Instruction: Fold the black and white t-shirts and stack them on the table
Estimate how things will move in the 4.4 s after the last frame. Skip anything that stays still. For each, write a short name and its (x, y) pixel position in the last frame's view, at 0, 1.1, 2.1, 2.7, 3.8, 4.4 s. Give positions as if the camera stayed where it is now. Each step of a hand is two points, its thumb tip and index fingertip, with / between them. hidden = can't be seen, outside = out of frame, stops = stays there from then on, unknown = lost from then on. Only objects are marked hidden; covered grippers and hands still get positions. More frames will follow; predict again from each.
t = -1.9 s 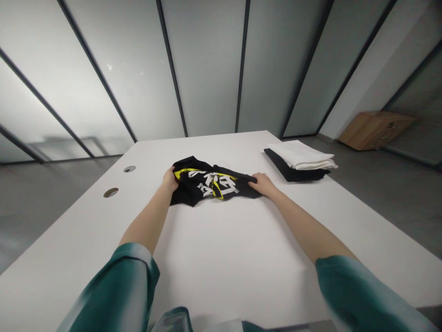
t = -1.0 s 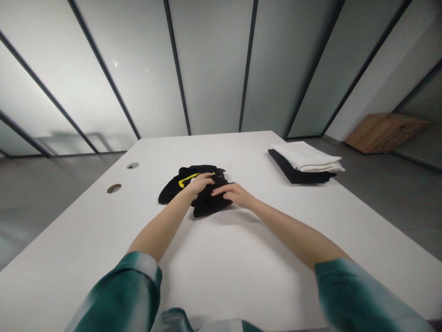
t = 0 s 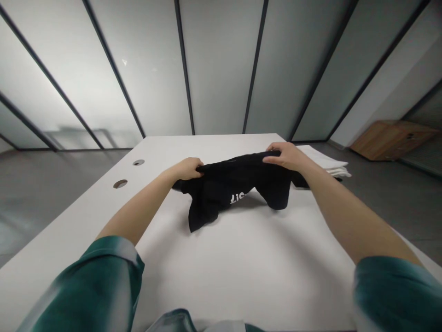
black t-shirt with white and yellow print: (231, 182) (226, 159) (221, 172) (220, 179) (220, 178) (218, 171)
right hand: (260, 160)/(265, 157) (271, 121)/(272, 114) (232, 191)/(227, 179) (266, 173)/(265, 172) (288, 165)/(291, 166) (242, 189)/(243, 183)

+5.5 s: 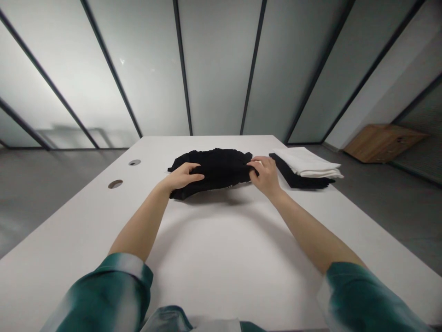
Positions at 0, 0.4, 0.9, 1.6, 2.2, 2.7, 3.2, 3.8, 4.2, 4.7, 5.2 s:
black t-shirt with white and yellow print: (215, 172) (213, 180) (214, 198) (219, 208) (222, 210) (222, 210) (221, 210) (221, 210) (221, 209) (222, 213) (223, 216)
right hand: (251, 170)/(244, 165) (246, 182)/(242, 182) (231, 185)/(234, 177) (246, 189)/(248, 189) (262, 167)/(266, 165) (269, 163)/(266, 161) (246, 154)/(243, 155) (263, 176)/(263, 177) (258, 184)/(254, 179) (253, 164)/(253, 161) (248, 162)/(244, 161)

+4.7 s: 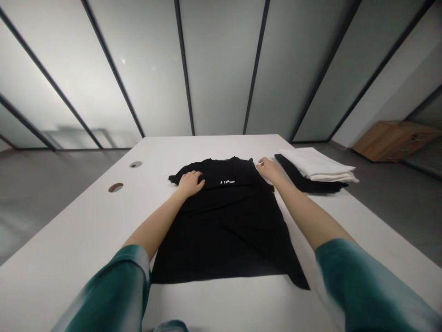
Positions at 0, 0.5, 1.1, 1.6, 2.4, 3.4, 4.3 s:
left hand: (203, 180)/(201, 176) (205, 182)/(204, 180) (205, 183)/(204, 181) (205, 183)/(204, 181) (204, 184)/(203, 182) (181, 166)/(178, 166) (177, 166)/(172, 159)
right hand: (258, 166)/(258, 163) (252, 164)/(248, 163) (254, 157)/(252, 157) (255, 159)/(255, 159) (262, 177)/(259, 175) stops

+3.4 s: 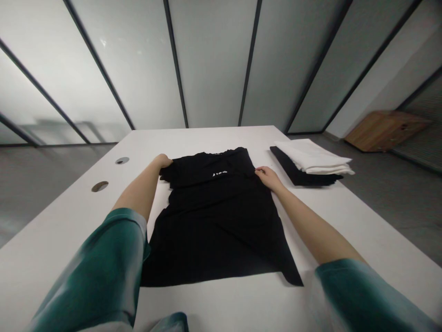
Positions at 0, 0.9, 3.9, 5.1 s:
black t-shirt with white and yellow print: (218, 212) (215, 211) (218, 190) (215, 191)
left hand: (172, 161)/(169, 161) (167, 161)/(162, 153) (189, 138)/(185, 137) (176, 196)/(176, 186)
right hand: (256, 171)/(253, 172) (255, 172)/(252, 172) (238, 141)/(243, 133) (257, 207)/(255, 196)

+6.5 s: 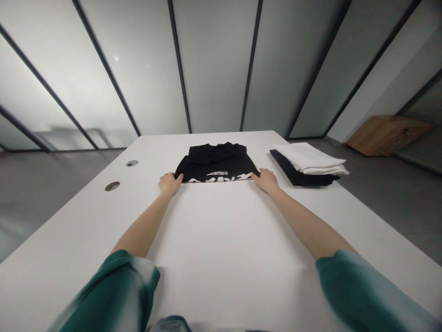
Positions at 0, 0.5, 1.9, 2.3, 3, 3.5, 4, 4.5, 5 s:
black t-shirt with white and yellow print: (218, 165) (219, 170) (224, 192) (225, 191) (222, 184) stops
left hand: (181, 176)/(174, 176) (180, 182)/(175, 184) (181, 174)/(177, 176) (184, 170)/(184, 171) (191, 168)/(185, 159) (186, 184)/(178, 188) (181, 189)/(173, 191) (176, 195)/(179, 189) (182, 196)/(184, 191)
right hand: (252, 175)/(257, 173) (263, 184)/(268, 189) (267, 171)/(268, 171) (266, 167)/(262, 169) (249, 166)/(251, 156) (256, 185)/(263, 184) (265, 189)/(269, 191) (268, 189)/(267, 183) (263, 192)/(261, 186)

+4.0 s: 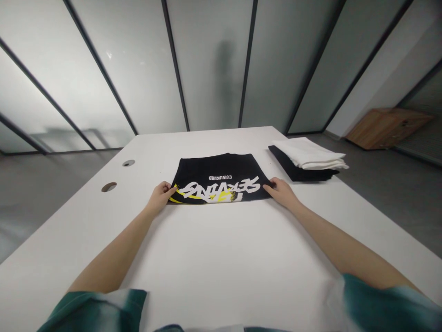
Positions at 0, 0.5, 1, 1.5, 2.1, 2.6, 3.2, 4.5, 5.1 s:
black t-shirt with white and yellow print: (220, 180) (220, 181) (221, 180) (220, 180) (222, 179) (220, 178) (224, 159) (222, 171) (222, 173)
left hand: (179, 188)/(170, 190) (174, 194)/(177, 188) (180, 194)/(182, 189) (180, 186)/(180, 187) (220, 162)/(217, 157) (220, 161)/(217, 159) (191, 132)/(191, 131) (203, 185)/(200, 174) (196, 184)/(199, 180)
right hand: (264, 185)/(268, 188) (267, 185)/(266, 179) (262, 188)/(260, 183) (265, 184)/(264, 176) (221, 204)/(220, 204) (223, 201)/(222, 205) (273, 139)/(270, 143) (249, 177)/(248, 172) (249, 178)/(250, 178)

